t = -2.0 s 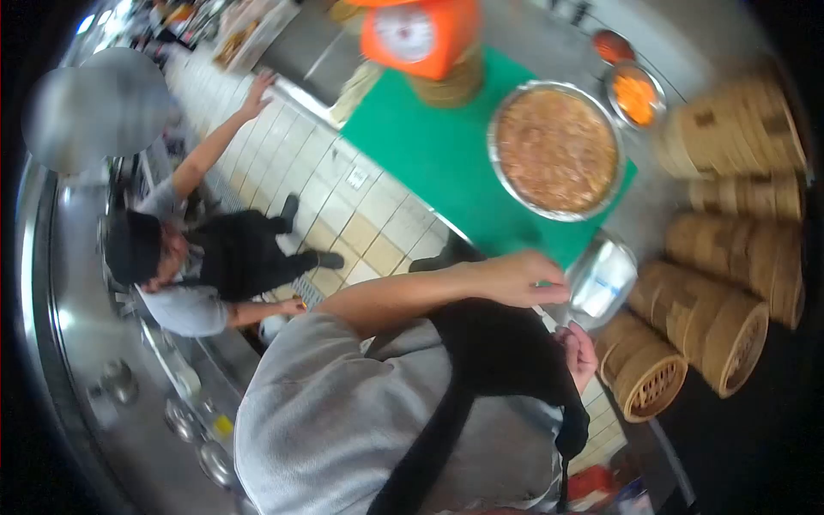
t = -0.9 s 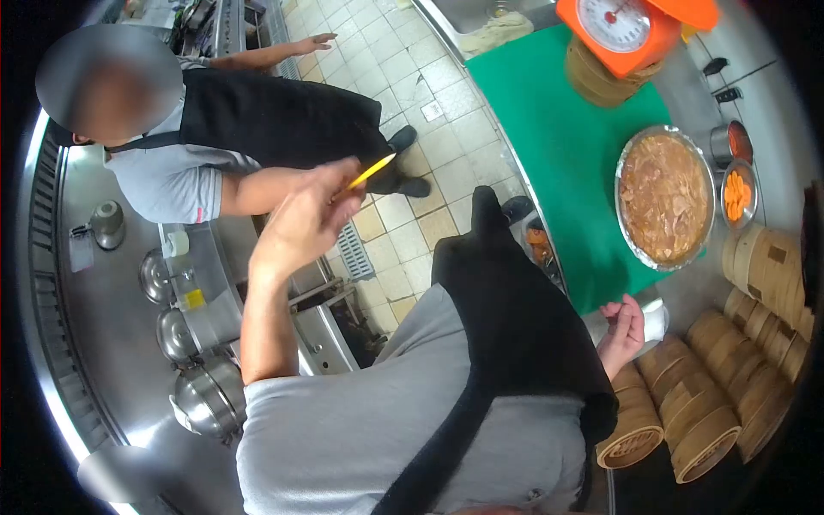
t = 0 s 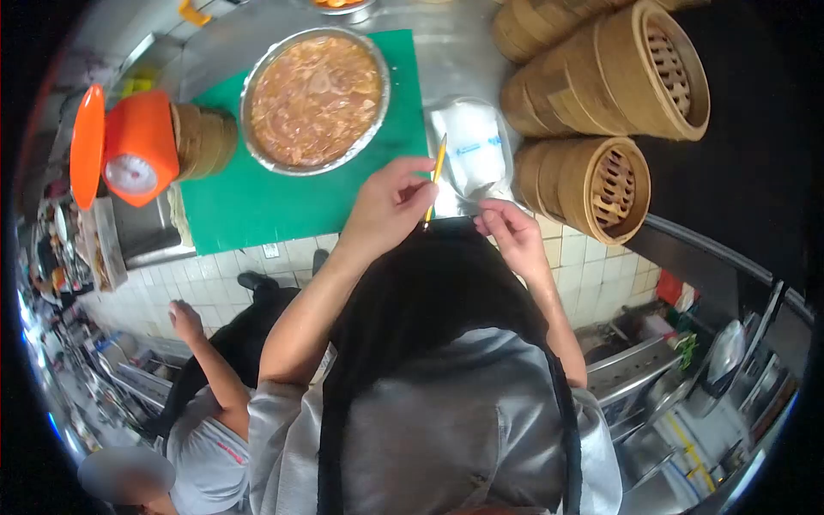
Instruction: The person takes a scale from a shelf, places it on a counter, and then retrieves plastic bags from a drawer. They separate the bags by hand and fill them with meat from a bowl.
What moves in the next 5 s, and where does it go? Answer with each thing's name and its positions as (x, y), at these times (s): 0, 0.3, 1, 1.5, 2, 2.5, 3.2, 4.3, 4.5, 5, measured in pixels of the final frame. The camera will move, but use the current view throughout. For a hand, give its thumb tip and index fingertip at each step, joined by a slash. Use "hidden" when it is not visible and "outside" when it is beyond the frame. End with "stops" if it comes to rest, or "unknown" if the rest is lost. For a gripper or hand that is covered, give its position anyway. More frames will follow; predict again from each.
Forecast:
yellow pencil: (436, 178) (425, 175) (412, 165) (450, 146) hidden hidden (438, 148) (438, 148) (438, 148) hidden
left hand: (432, 188)/(428, 165) (432, 182)/(421, 165) (415, 170)/(403, 154) (453, 147)/(455, 136) (452, 142)/(441, 125) (452, 136)/(443, 119) (305, 197)/(307, 190) (279, 182)/(266, 170) (280, 196)/(254, 180) (480, 163)/(478, 155)
right hand: (487, 213)/(479, 205) (483, 214)/(483, 199) (446, 161)/(455, 122) (460, 159)/(471, 123) (483, 151)/(490, 122) (483, 192)/(488, 168) (473, 212)/(471, 192) (466, 208)/(463, 200) (478, 202)/(475, 192) (494, 223)/(492, 213)

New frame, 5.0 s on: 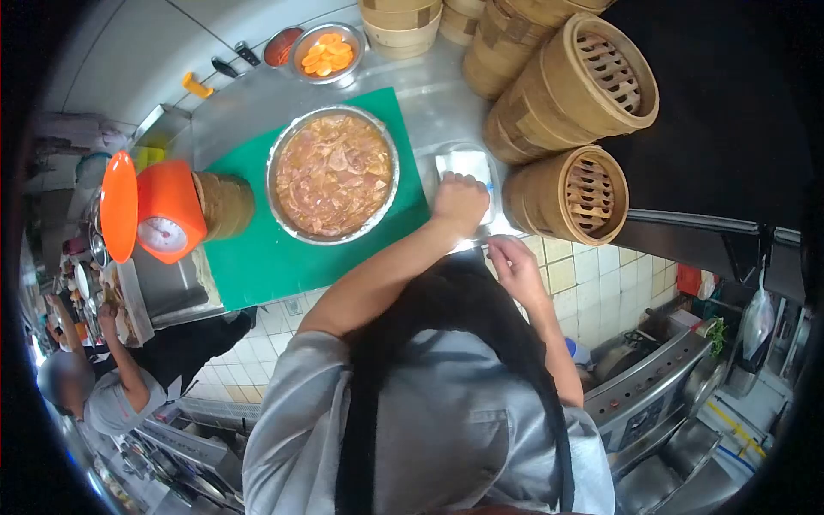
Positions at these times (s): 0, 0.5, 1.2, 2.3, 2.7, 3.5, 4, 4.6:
clear plastic bag: hidden (434, 210) (444, 209) (462, 181) (484, 208) (429, 155) (370, 201) (336, 197)
left hand: (474, 200)/(471, 195) (426, 204)/(432, 197) (440, 199)/(443, 194) (497, 222)/(487, 217) (469, 222)/(484, 183) (420, 232)/(428, 220) (312, 240)/(319, 230) (282, 268)/(281, 230)
right hand: (493, 251)/(490, 243) (503, 252)/(498, 243) (471, 218)/(469, 203) (498, 235)/(504, 203) (511, 224)/(517, 184) (495, 171)/(489, 136) (376, 200)/(374, 154) (336, 206)/(345, 159)

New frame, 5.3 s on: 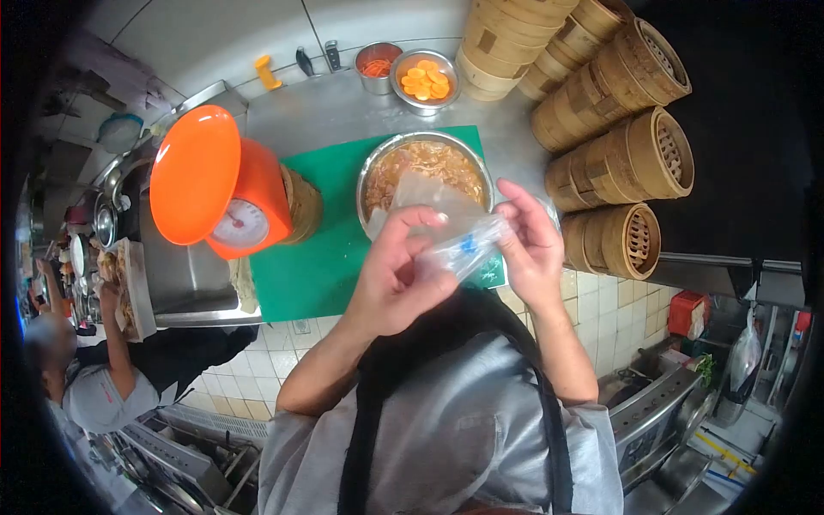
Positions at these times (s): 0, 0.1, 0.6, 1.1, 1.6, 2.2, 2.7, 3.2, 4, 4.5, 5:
clear plastic bag: (448, 232) (452, 219) (486, 260) (367, 118) (370, 111) (389, 123) stops
clear plastic bag: hidden hidden hidden hidden hidden hidden hidden (535, 223) (560, 231) (551, 220) (571, 220)
left hand: (444, 273)/(439, 227) (438, 257)/(423, 211) (456, 290)/(465, 281) (342, 105)/(336, 102) (346, 104)/(340, 98) (539, 213)/(541, 196) (527, 209)/(532, 194) (529, 194)/(531, 192) (548, 222)/(553, 225) (551, 225)/(537, 217) (549, 222)/(543, 205)
right hand: (495, 226)/(504, 184) (500, 227)/(499, 184) (539, 240)/(526, 205) (583, 253)/(586, 235) (552, 254)/(566, 234) (553, 250)/(560, 227) (552, 244)/(567, 222) (556, 246)/(570, 225) (561, 252)/(571, 226) (554, 247)/(557, 243) (596, 225)/(598, 218)

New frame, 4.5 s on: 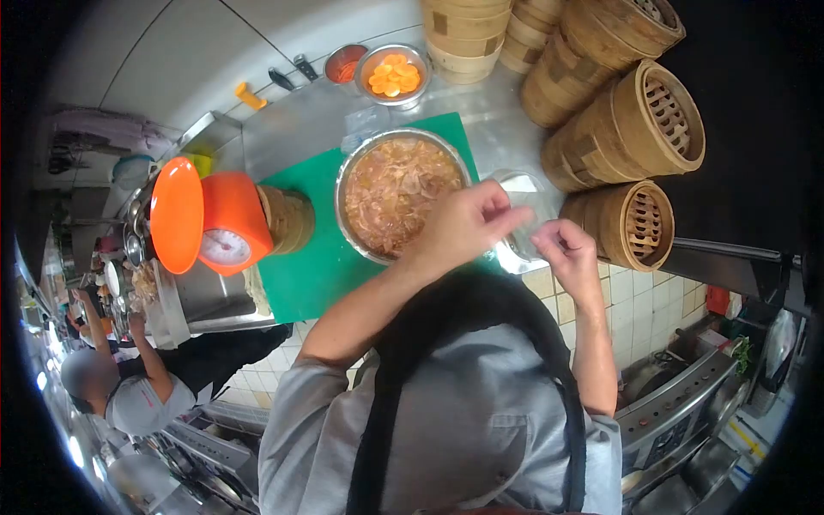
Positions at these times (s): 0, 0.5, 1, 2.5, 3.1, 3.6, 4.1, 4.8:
clear plastic bag: (525, 212) (535, 212) (532, 183) (508, 210) (489, 206) (479, 211) (476, 209) (328, 103)
left hand: (518, 220)/(504, 212) (511, 219)/(504, 198) (530, 169)/(533, 147) (481, 193)/(492, 180) (478, 209)/(476, 184) (454, 204)/(457, 181) (413, 201)/(415, 191) (372, 95)/(355, 77)
right hand: (534, 241)/(539, 236) (575, 215)/(577, 207) (559, 202)/(571, 173) (526, 228)/(528, 183) (516, 215)/(528, 179) (517, 222)/(502, 214) (518, 217)/(498, 205) (538, 204)/(531, 190)

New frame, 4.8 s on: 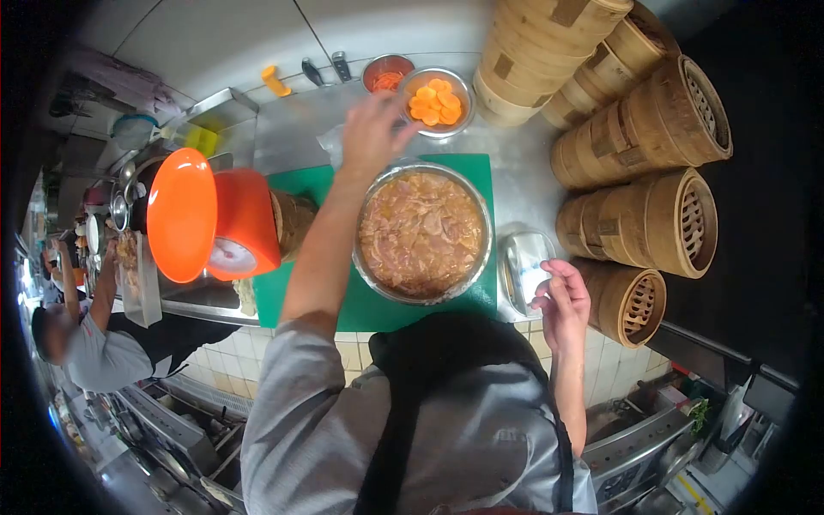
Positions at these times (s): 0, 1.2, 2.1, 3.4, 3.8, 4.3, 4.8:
clear plastic bag: (360, 113) (390, 142) stops
clear plastic bag: hidden hidden hidden (546, 290) (569, 278) (589, 233) (580, 287)
clear plastic bag: hidden hidden hidden hidden hidden (565, 246) (537, 185)
left hand: (416, 123)/(402, 99) (501, 138)/(502, 117) (542, 275)/(551, 267) (542, 274)/(548, 264) (553, 250)/(555, 239) (573, 177)/(570, 160) (571, 336)/(577, 320)
right hand: (557, 279)/(552, 262) (559, 283)/(556, 273) (555, 317)/(569, 295) (546, 301)/(555, 282) (551, 320)/(584, 286) (577, 330)/(618, 306) (579, 322)/(580, 308)

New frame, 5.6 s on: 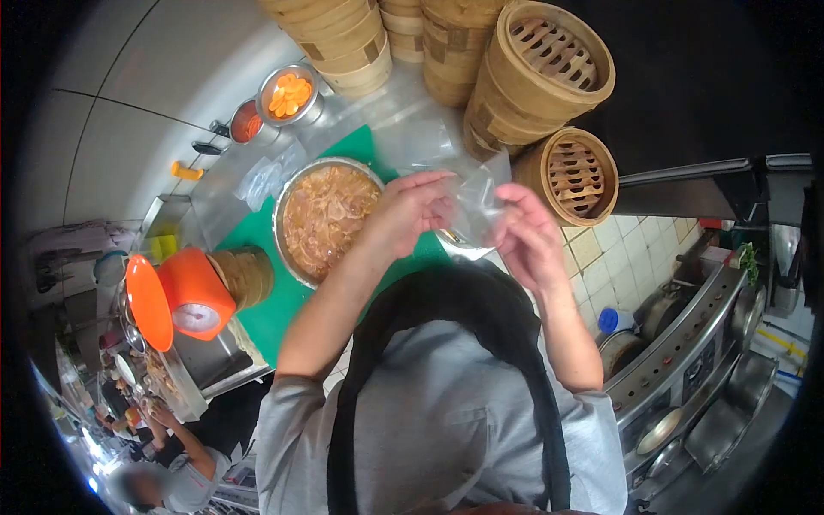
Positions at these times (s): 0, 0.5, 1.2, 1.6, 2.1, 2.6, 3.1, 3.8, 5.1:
clear plastic bag: (474, 200) (463, 197) (452, 207) (437, 207) (435, 218) (417, 221) (415, 220) (311, 188) (241, 142)
clear plastic bag: (415, 142) (415, 142) (415, 142) (415, 142) (415, 142) (415, 142) (415, 142) (415, 142) (440, 145)
left hand: (446, 183)/(456, 179) (439, 169)/(428, 163) (422, 198)/(421, 186) (402, 193)/(405, 180) (407, 201)/(411, 193) (400, 198)/(405, 192) (423, 235)/(411, 202) (295, 187)/(293, 175) (418, 132)/(412, 126)
right hand: (517, 214)/(501, 191) (482, 215)/(494, 179) (492, 203)/(473, 187) (463, 217)/(465, 182) (464, 224)/(451, 185) (443, 221)/(437, 199) (439, 209)/(434, 190) (443, 199)/(430, 182) (468, 175)/(459, 163)

